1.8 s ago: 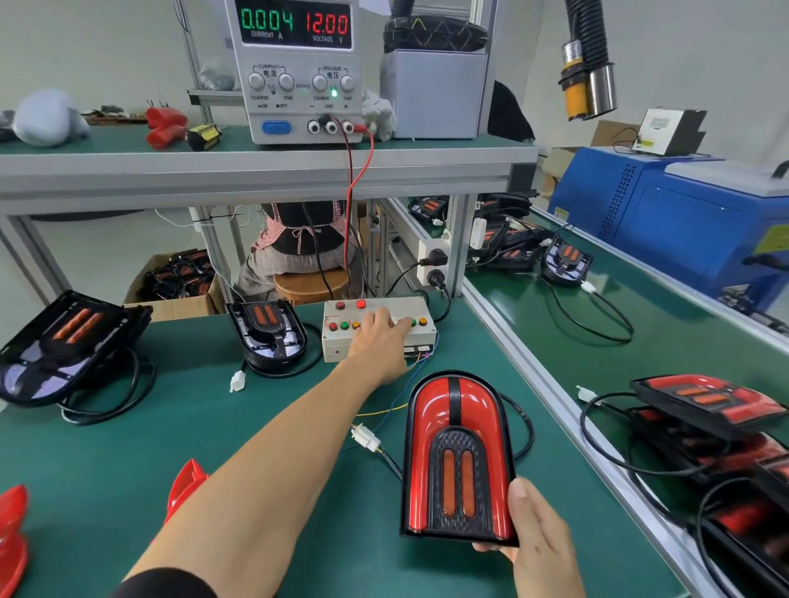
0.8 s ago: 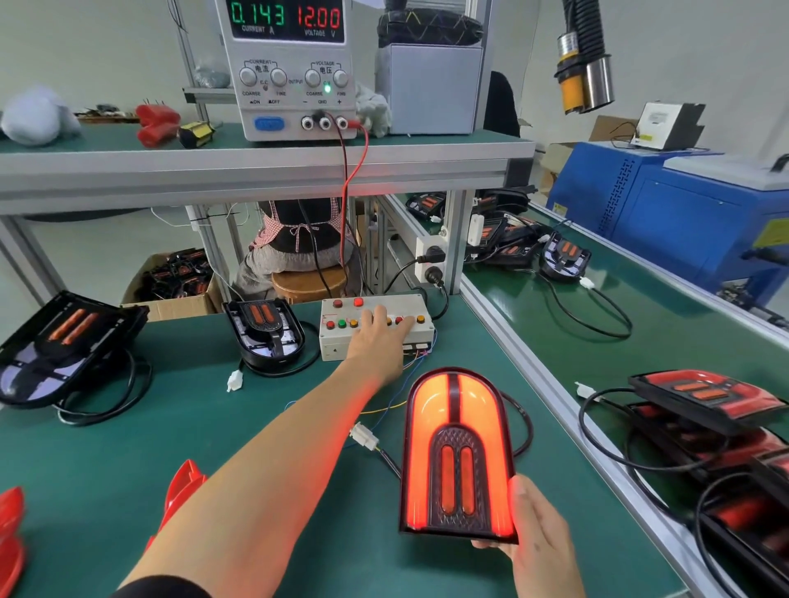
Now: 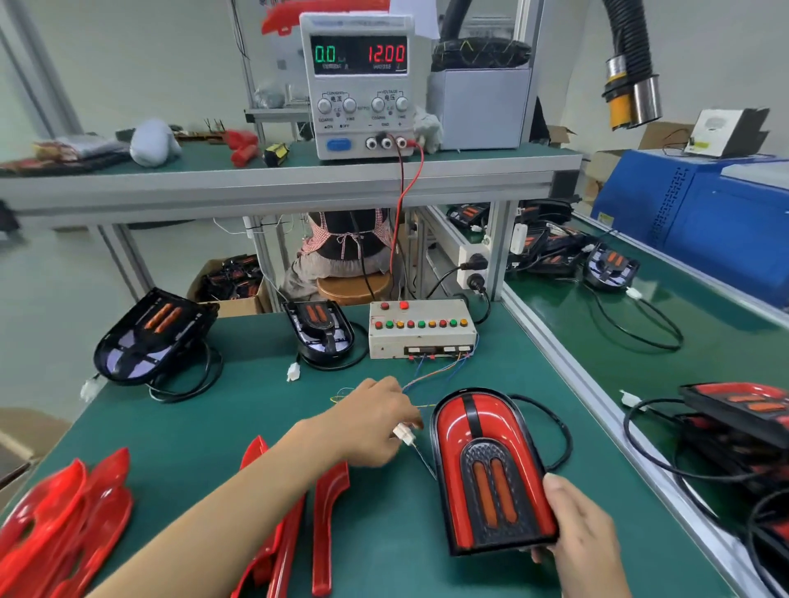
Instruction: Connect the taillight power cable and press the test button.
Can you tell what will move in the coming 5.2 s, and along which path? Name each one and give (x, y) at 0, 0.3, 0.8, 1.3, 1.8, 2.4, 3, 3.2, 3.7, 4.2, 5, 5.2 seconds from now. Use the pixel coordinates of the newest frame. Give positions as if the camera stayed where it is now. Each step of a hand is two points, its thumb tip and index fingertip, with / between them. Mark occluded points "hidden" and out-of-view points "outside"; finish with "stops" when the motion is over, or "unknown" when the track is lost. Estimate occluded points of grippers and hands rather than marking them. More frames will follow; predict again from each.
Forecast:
red and black assembled taillight: (491, 472) (477, 506) (463, 518) (459, 520) (459, 520) (459, 520) (459, 520) (459, 520) (463, 522) (482, 519) (487, 533) (477, 523)
white test connector with colored wires: (401, 430) (395, 419) (412, 399) (408, 388) (417, 395) (409, 387) (437, 432) stops
left hand: (392, 430)/(419, 422) (392, 414)/(407, 410) (413, 399)/(416, 390) (413, 395)/(416, 382) (411, 382)/(402, 389) (410, 383)/(398, 393) (388, 408)/(396, 377) (387, 408)/(380, 416) (425, 532)/(397, 553) (443, 523)/(424, 520) (430, 527)/(426, 488) (425, 522)/(423, 490)
right hand: (543, 479)/(515, 506) (524, 485)/(514, 527) (501, 483)/(490, 521) (404, 404)/(417, 399) (404, 404)/(427, 402) (411, 393)/(422, 402) (439, 407)/(436, 392) (466, 394)/(454, 379) (512, 460)/(520, 458) (531, 495)/(511, 473) (546, 560)/(513, 556) (539, 573)/(520, 586)

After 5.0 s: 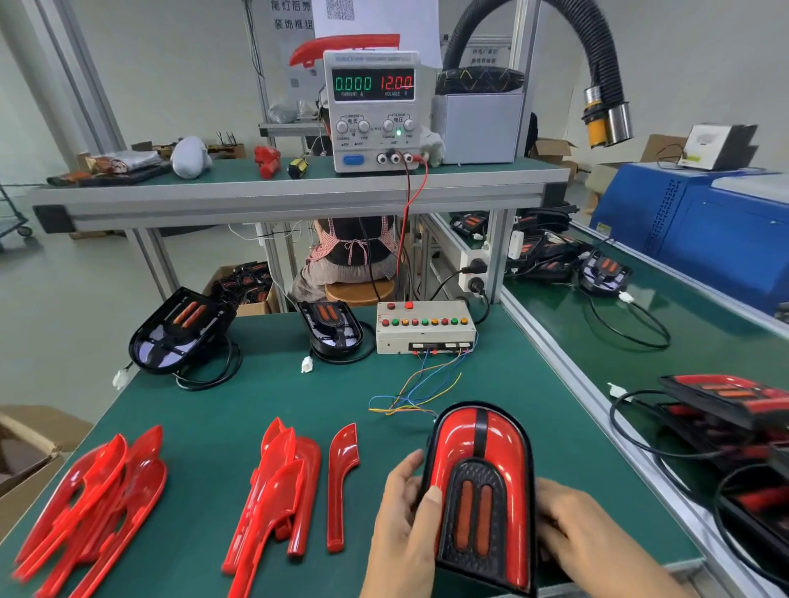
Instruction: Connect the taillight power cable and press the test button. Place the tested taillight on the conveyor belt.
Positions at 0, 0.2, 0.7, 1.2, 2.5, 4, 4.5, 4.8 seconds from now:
red and black assembled taillight: (481, 496) (472, 487) (494, 493) (545, 492) outside hidden hidden hidden
left hand: (431, 491)/(428, 457) (427, 487)/(425, 461) (460, 496)/(450, 456) (499, 488)/(507, 445) (565, 507)/(574, 472) unknown
right hand: (534, 521)/(504, 517) (526, 530)/(507, 534) (534, 530)/(526, 547) (570, 590)/(563, 513) outside unknown

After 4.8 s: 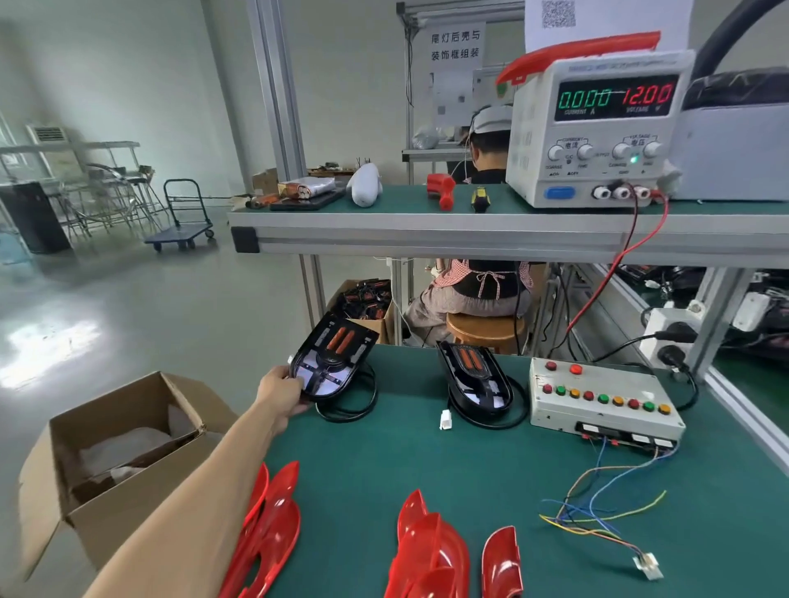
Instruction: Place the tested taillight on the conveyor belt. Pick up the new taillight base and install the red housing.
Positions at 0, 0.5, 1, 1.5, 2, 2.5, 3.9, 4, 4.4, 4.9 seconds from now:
black taillight base with cable: hidden hidden (469, 454) (517, 453) (488, 400) (501, 410) outside outside outside outside
red curved housing piece: (501, 566) (501, 566) (501, 566) (501, 566) (501, 566) (501, 566) (501, 566) (505, 578) (503, 571) outside

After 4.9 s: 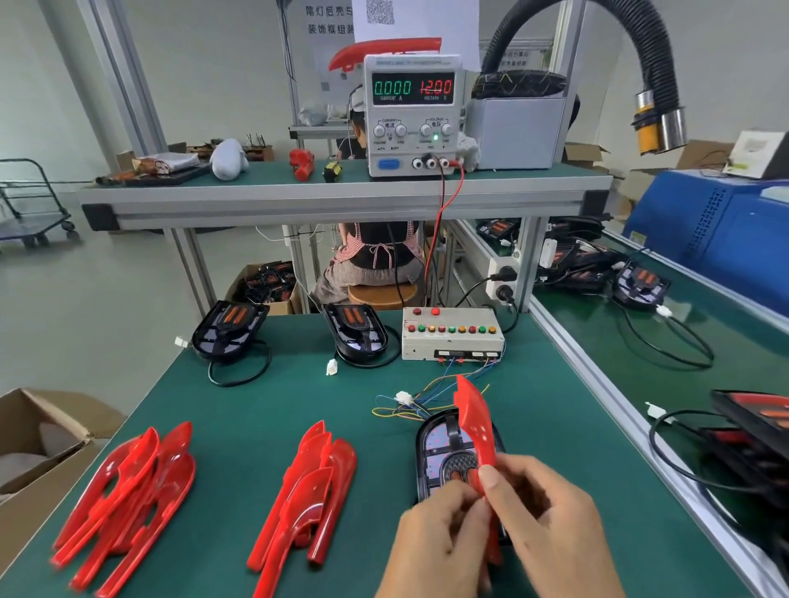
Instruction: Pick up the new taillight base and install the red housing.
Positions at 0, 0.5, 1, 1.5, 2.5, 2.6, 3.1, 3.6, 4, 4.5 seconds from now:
black taillight base with cable: (446, 459) (464, 486) (462, 490) (467, 495) (466, 491) stops
red curved housing piece: (482, 450) (487, 439) (489, 450) (490, 454) (493, 466) stops
left hand: (487, 501)/(496, 512) (441, 400)/(440, 399) (486, 396)/(463, 421) (487, 406)/(452, 425) (482, 412)/(460, 414) (479, 410)/(457, 412) (473, 409)/(454, 411) (473, 406)/(463, 421) stops
right hand: (474, 480)/(476, 464) (476, 446)/(496, 470) (477, 455)/(498, 479) (482, 473)/(495, 469) (515, 508)/(517, 483) (514, 518)/(510, 503) (509, 510)/(501, 514) (509, 518)/(494, 485) stops

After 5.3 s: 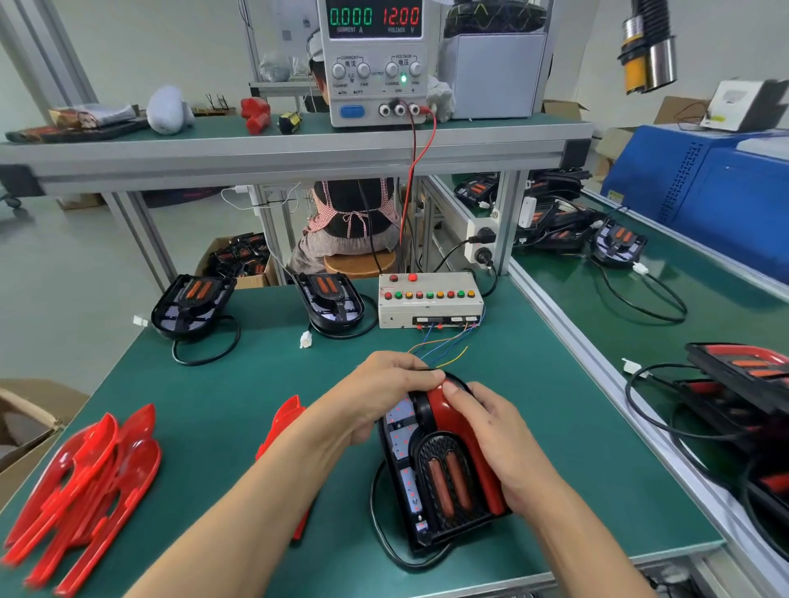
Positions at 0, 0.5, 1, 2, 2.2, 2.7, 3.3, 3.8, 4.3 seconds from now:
black taillight base with cable: (441, 464) (443, 465) (441, 462) (445, 448) stops
red curved housing piece: (469, 441) (470, 443) (471, 435) (473, 422) stops
red curved housing piece: (123, 502) (123, 502) (123, 502) (123, 502) (124, 497) (126, 485) (203, 457) (395, 421) (406, 415)
left hand: (445, 378)/(440, 387) (446, 377)/(444, 386) (439, 390)/(441, 391) (353, 366)/(359, 375) (188, 437)/(192, 451) (133, 531)/(93, 536) (199, 466)/(210, 451) (394, 426)/(388, 437) (424, 425)/(395, 436)
right hand: (442, 383)/(437, 406) (447, 380)/(435, 408) (461, 441)/(447, 428) (479, 502)/(468, 451) (474, 499)/(473, 446) (470, 507)/(468, 454) (470, 499)/(474, 450) (475, 498)/(472, 449) (474, 493)/(472, 445)

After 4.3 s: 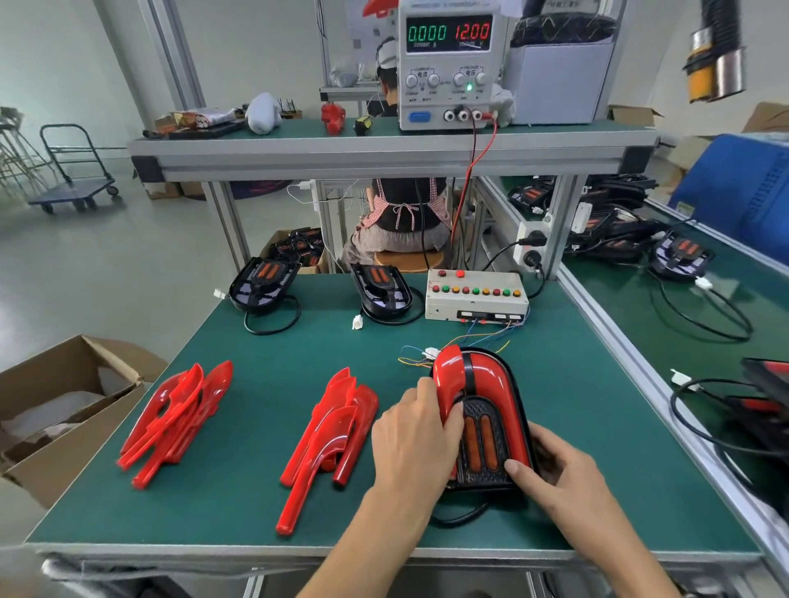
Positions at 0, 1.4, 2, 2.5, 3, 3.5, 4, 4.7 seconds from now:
red curved housing piece: (446, 390) (449, 414) (452, 409) (455, 409) (449, 407) (463, 418) (461, 422) (445, 401)
left hand: (462, 399)/(436, 406) (460, 431)/(436, 375) (463, 421)/(440, 385) (467, 414)/(453, 388) (457, 413)/(449, 393) (475, 442)/(464, 399) (482, 438)/(459, 411) (456, 426)/(422, 388)

